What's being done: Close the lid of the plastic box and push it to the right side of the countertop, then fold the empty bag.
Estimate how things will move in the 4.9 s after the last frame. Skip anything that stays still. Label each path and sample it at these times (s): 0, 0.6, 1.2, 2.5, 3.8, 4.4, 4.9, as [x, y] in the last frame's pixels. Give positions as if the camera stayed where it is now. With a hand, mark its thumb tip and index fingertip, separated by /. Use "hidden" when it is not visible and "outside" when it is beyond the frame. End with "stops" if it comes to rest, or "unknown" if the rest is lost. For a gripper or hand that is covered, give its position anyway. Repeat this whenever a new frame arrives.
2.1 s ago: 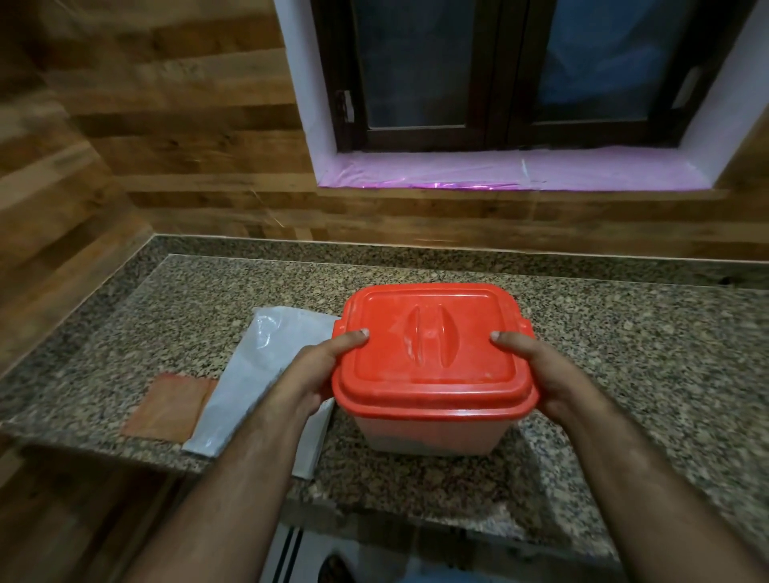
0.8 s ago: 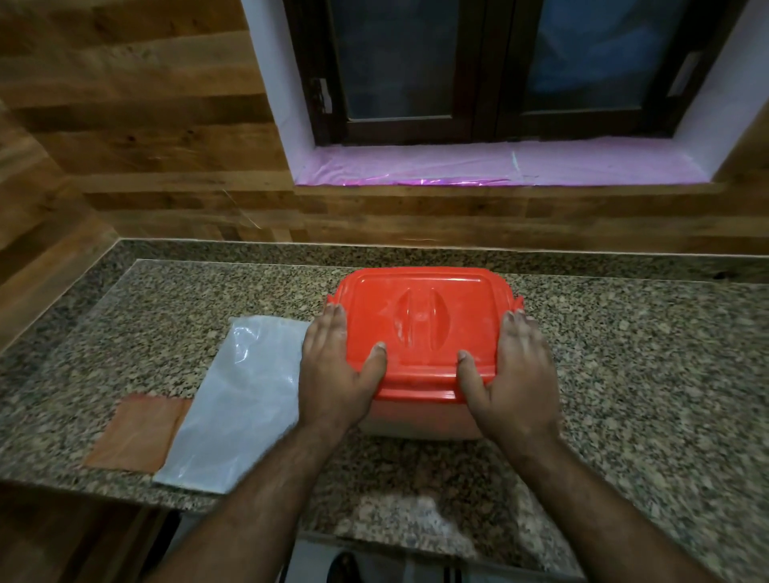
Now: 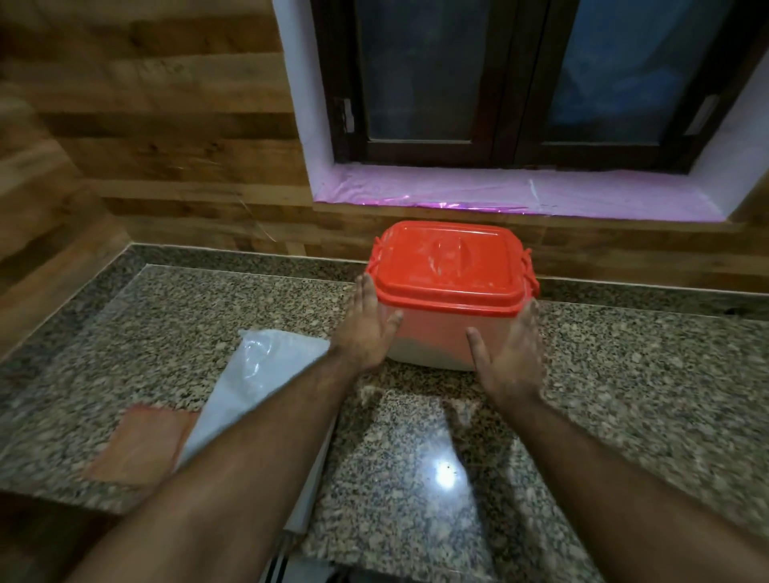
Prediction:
white plastic bag: [258, 391] [250, 417] [202, 403] [203, 434] [208, 389] [200, 401] outside
left hand: [400, 307]/[363, 275] [233, 394]/[217, 388] [205, 406]/[211, 396] [259, 421]/[263, 414] [213, 388]/[199, 386] [195, 409]/[204, 394] outside
right hand: [471, 324]/[531, 305] [323, 417]/[336, 421] [328, 415]/[316, 396] [318, 401]/[319, 395] [287, 371]/[285, 373] [252, 404]/[266, 382] outside/[103, 554]

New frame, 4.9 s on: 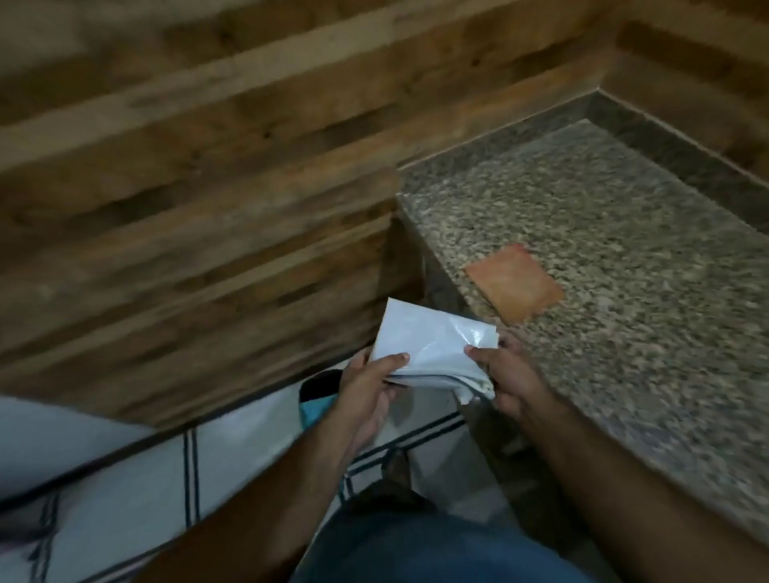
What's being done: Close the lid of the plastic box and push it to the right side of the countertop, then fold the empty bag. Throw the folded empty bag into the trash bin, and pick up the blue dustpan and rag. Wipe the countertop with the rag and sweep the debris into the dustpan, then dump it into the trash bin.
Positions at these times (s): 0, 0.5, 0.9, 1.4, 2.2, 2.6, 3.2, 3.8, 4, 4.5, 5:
white plastic bag: [435, 347] [258, 378] [249, 414] [262, 412] [338, 410] [345, 410] stops
blue dustpan: [316, 412] [316, 412] [316, 412] [315, 400] [385, 392] [372, 385] [325, 322] [661, 371] [734, 395] outside outside
orange rag: [514, 282] [514, 282] [514, 282] [514, 282] [514, 282] [514, 282] [514, 282] [514, 282] [514, 282] [539, 262] [726, 261]
left hand: [409, 360]/[399, 343] [243, 396]/[235, 376] [239, 427]/[239, 412] [259, 424]/[246, 418] [349, 427]/[349, 426] [337, 432]/[331, 410] [292, 386]/[295, 377] [439, 324]/[440, 317] [488, 315]/[488, 300] [540, 284]/[547, 272] [720, 291]/[744, 285]
right hand: [464, 352]/[471, 337] [300, 390]/[305, 384] [320, 467]/[341, 466] [330, 437]/[338, 442] [400, 431]/[408, 433] [391, 424]/[397, 425] [350, 374]/[358, 389] [619, 417]/[605, 452] [676, 446]/[667, 479] [720, 449]/[706, 472] [733, 475]/[714, 495]

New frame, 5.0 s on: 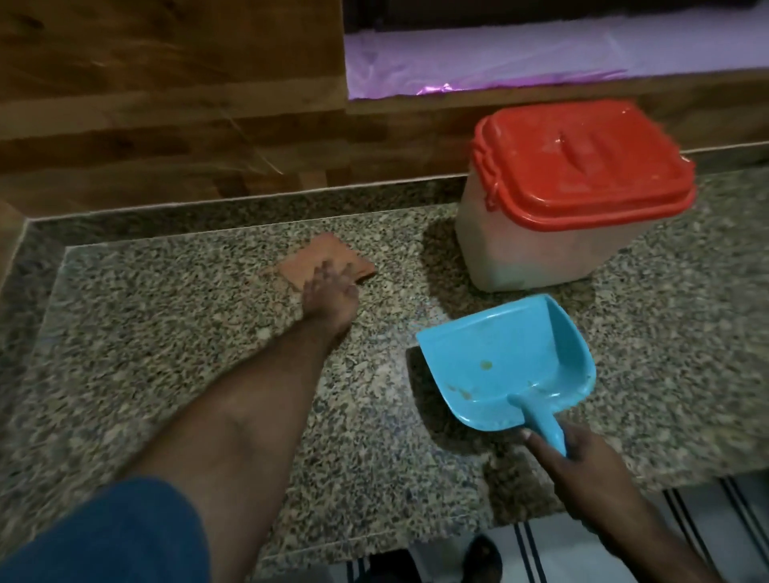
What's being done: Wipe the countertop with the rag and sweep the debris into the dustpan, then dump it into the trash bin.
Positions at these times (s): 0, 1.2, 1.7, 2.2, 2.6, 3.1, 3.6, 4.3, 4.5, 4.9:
blue dustpan: [507, 364] outside outside outside outside outside outside [678, 582] [678, 579] [711, 574]
orange rag: [324, 263] [298, 507] [292, 501] [251, 455] [275, 466] [630, 477] [394, 486] [664, 492] [646, 428] outside
left hand: [349, 285]/[349, 264] [286, 511]/[287, 472] [280, 510]/[278, 476] [282, 477]/[243, 444] [313, 475]/[283, 447] [634, 483]/[622, 467] [413, 501]/[409, 484] [660, 511]/[667, 507] [630, 421]/[646, 422] outside/[764, 428]
right hand: [523, 432]/[535, 455] outside outside outside outside outside outside outside outside outside

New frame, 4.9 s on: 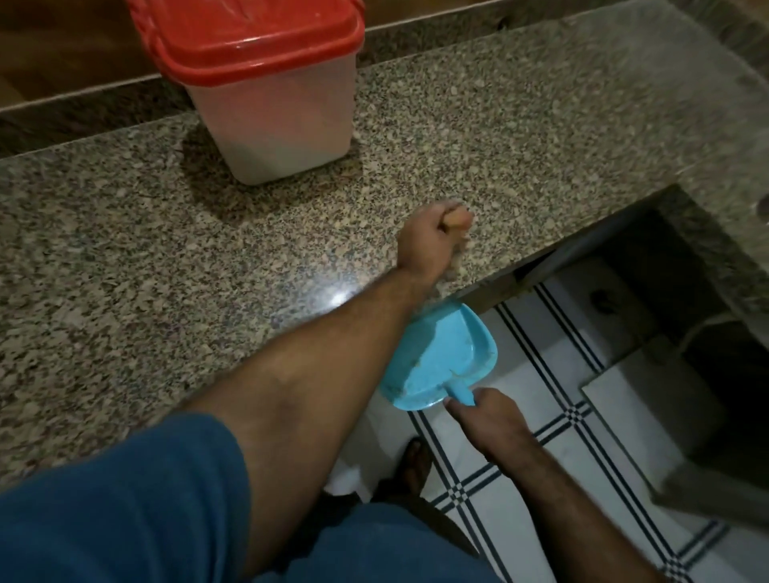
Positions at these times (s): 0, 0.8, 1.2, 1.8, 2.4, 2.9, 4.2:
blue dustpan: [440, 357] [427, 360] [445, 362] [463, 362] [381, 441] outside outside
orange rag: [457, 221] [337, 313] [394, 269] [448, 286] [333, 395] outside outside
left hand: [453, 226]/[453, 230] [336, 344]/[344, 322] [394, 282]/[405, 285] [425, 282]/[442, 275] [310, 417]/[310, 376] outside outside
right hand: [444, 395]/[461, 416] [456, 386]/[477, 401] [473, 387]/[493, 400] [486, 389]/[512, 404] [416, 459]/[439, 471] outside outside

